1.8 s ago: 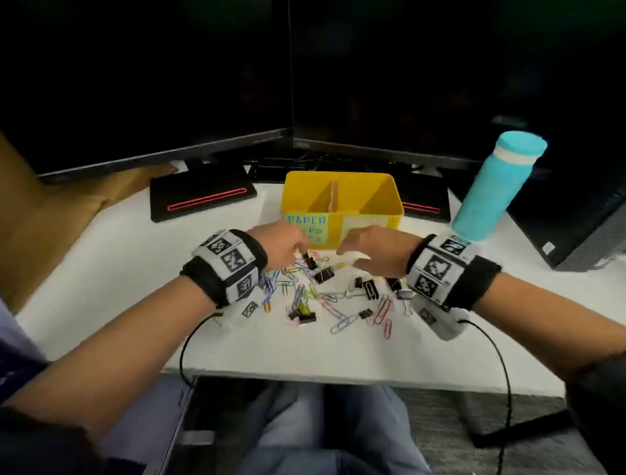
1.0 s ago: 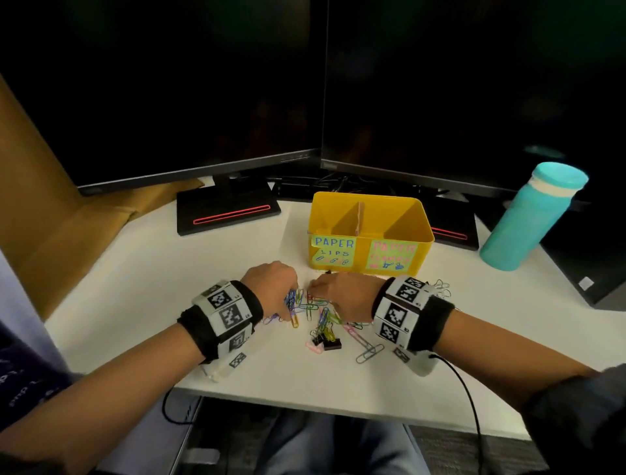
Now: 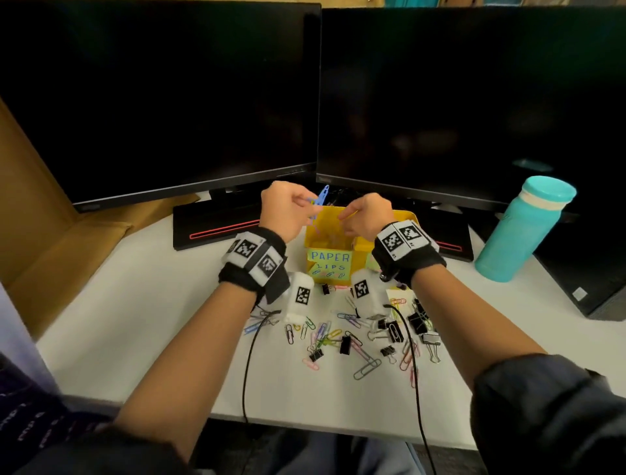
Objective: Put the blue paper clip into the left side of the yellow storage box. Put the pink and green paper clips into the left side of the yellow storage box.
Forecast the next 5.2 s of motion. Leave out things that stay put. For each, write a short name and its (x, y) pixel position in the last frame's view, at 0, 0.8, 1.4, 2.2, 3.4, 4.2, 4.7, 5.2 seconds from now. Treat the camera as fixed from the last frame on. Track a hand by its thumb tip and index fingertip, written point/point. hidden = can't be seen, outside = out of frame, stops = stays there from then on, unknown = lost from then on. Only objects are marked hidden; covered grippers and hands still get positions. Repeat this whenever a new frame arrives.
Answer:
left hand: (322, 210)/(315, 201) (299, 326)/(302, 311) (296, 339)/(296, 340) (221, 300)/(230, 289) (317, 353)/(303, 331) (307, 334)/(302, 326) (313, 262)/(308, 257) (333, 239)/(332, 238)
right hand: (340, 223)/(338, 220) (349, 322)/(334, 321) (356, 319)/(321, 318) (314, 384)/(289, 351) (374, 351)/(371, 347) (326, 324)/(331, 327) (341, 226)/(344, 229) (369, 306)/(352, 305)

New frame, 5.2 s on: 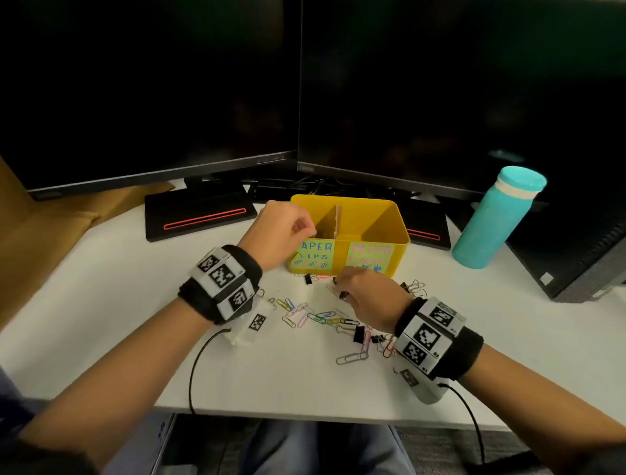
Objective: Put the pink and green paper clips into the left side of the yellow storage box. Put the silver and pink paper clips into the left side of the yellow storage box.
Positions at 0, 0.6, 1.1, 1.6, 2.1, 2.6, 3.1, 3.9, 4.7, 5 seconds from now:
left hand: (315, 228)/(315, 227) (268, 291)/(299, 278) (267, 315)/(281, 285) (281, 348)/(273, 299) (292, 338)/(297, 292) (296, 323)/(283, 316) (295, 248)/(290, 246) (270, 344)/(286, 288) (300, 332)/(302, 313) (298, 322)/(288, 321)
right hand: (351, 295)/(335, 294) (351, 310)/(319, 297) (354, 318)/(317, 301) (389, 351)/(367, 311) (334, 326)/(317, 307) (304, 326)/(301, 310) (305, 324)/(310, 307) (323, 202)/(324, 201) (328, 349)/(327, 309) (320, 336)/(322, 325)

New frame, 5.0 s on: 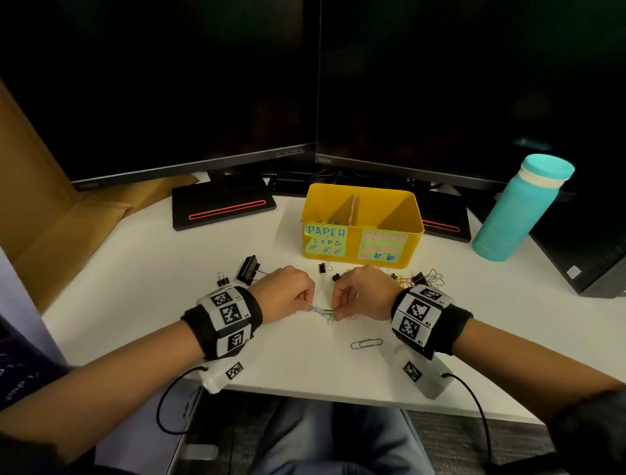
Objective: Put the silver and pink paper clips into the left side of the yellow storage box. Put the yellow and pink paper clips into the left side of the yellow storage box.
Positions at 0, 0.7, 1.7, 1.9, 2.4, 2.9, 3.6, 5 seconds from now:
left hand: (314, 307)/(305, 306) (291, 297)/(279, 303) (320, 305)/(320, 309) (326, 309)/(321, 314) (322, 314)/(320, 316) (295, 243)/(296, 242) (330, 297)/(348, 275) (360, 310)/(374, 306)
right hand: (335, 321)/(337, 310) (350, 196)/(344, 198) (356, 332)/(353, 328) (366, 347)/(360, 334) (365, 299)/(359, 303) (343, 244)/(342, 244) (375, 345)/(375, 348) (428, 309)/(416, 304)

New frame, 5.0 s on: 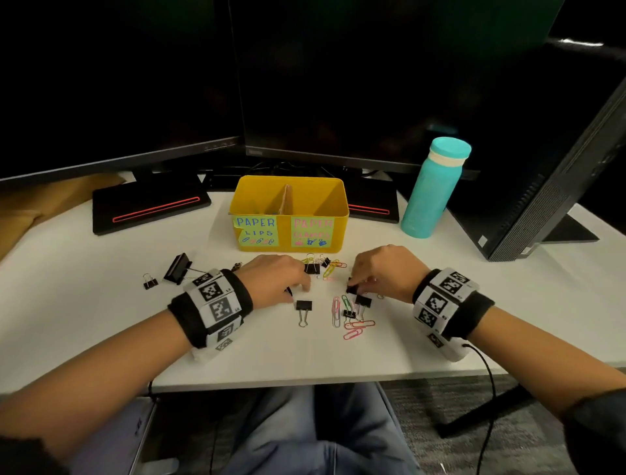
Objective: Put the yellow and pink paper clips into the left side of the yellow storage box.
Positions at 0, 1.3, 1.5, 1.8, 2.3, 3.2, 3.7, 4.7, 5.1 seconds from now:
left hand: (292, 295)/(307, 290) (264, 247)/(269, 242) (301, 288)/(314, 273) (289, 323)/(295, 309) (323, 310)/(319, 267) (326, 319)/(336, 266) (303, 309)/(313, 278) (316, 312)/(306, 305) (283, 236)/(274, 233)
right hand: (356, 287)/(346, 284) (336, 278)/(307, 267) (360, 287)/(327, 273) (388, 293)/(357, 277) (372, 308)/(341, 280) (348, 322)/(349, 318) (363, 280)/(342, 279) (324, 311)/(322, 298) (319, 276)/(323, 276)

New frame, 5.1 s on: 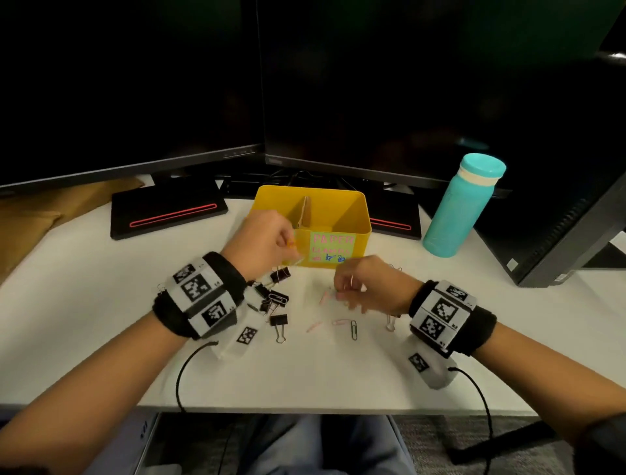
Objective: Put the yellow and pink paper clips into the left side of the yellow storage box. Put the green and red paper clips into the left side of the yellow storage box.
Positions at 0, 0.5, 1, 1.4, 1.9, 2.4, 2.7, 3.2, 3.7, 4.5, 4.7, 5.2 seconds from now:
red paper clip: hidden hidden hidden hidden (374, 289) (349, 311) (348, 312) (346, 313) (343, 314) (343, 314) (343, 314) hidden
left hand: (302, 253)/(293, 249) (257, 192)/(262, 192) (326, 311)/(313, 293) (317, 373)/(329, 322) (355, 354)/(346, 291) (353, 329)/(356, 285) (392, 345)/(406, 314) (417, 332)/(431, 295) (356, 376)/(373, 340) (335, 348)/(323, 310) (337, 342)/(323, 312) (306, 309)/(301, 318)
right hand: (337, 296)/(342, 296) (317, 202)/(311, 204) (383, 294)/(367, 293) (383, 303)/(371, 303) (407, 307)/(383, 298) (429, 285)/(397, 276) (434, 305)/(408, 294) (456, 302)/(445, 297) (430, 319)/(415, 306) (360, 335)/(345, 304) (353, 348)/(346, 310) (339, 308)/(338, 306)

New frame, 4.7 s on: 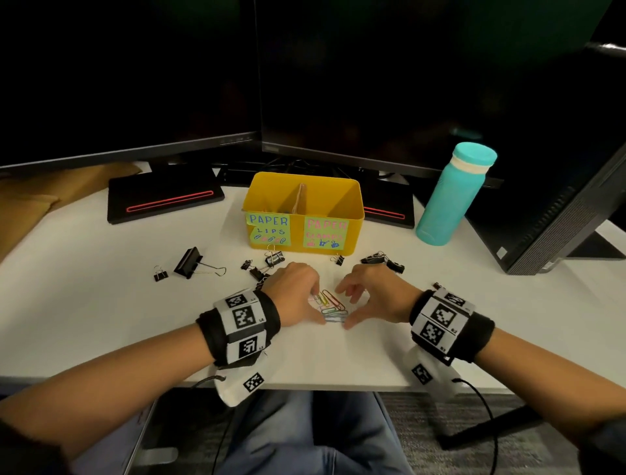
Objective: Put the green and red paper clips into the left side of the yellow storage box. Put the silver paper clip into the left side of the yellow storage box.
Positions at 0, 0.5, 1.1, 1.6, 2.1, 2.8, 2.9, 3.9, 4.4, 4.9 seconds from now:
small silver paper clip: hidden hidden (312, 303) (312, 303) (312, 303) (312, 303) (311, 305) (301, 319) (302, 325) hidden
left hand: (329, 322)/(316, 295) (300, 291)/(294, 300) (281, 218)/(279, 220) (291, 283)/(286, 286) (271, 194)/(265, 194) (283, 298)/(308, 290) (287, 313)/(316, 303) (297, 308)/(297, 314) (295, 315)/(292, 319) (281, 234)/(282, 238)
right hand: (344, 329)/(339, 294) (331, 291)/(330, 290) (313, 212)/(307, 217) (347, 320)/(351, 315) (308, 302)/(310, 296) (280, 210)/(270, 209) (289, 206)/(272, 200) (420, 306)/(422, 284) (348, 272)/(360, 262) (333, 243)/(335, 243)

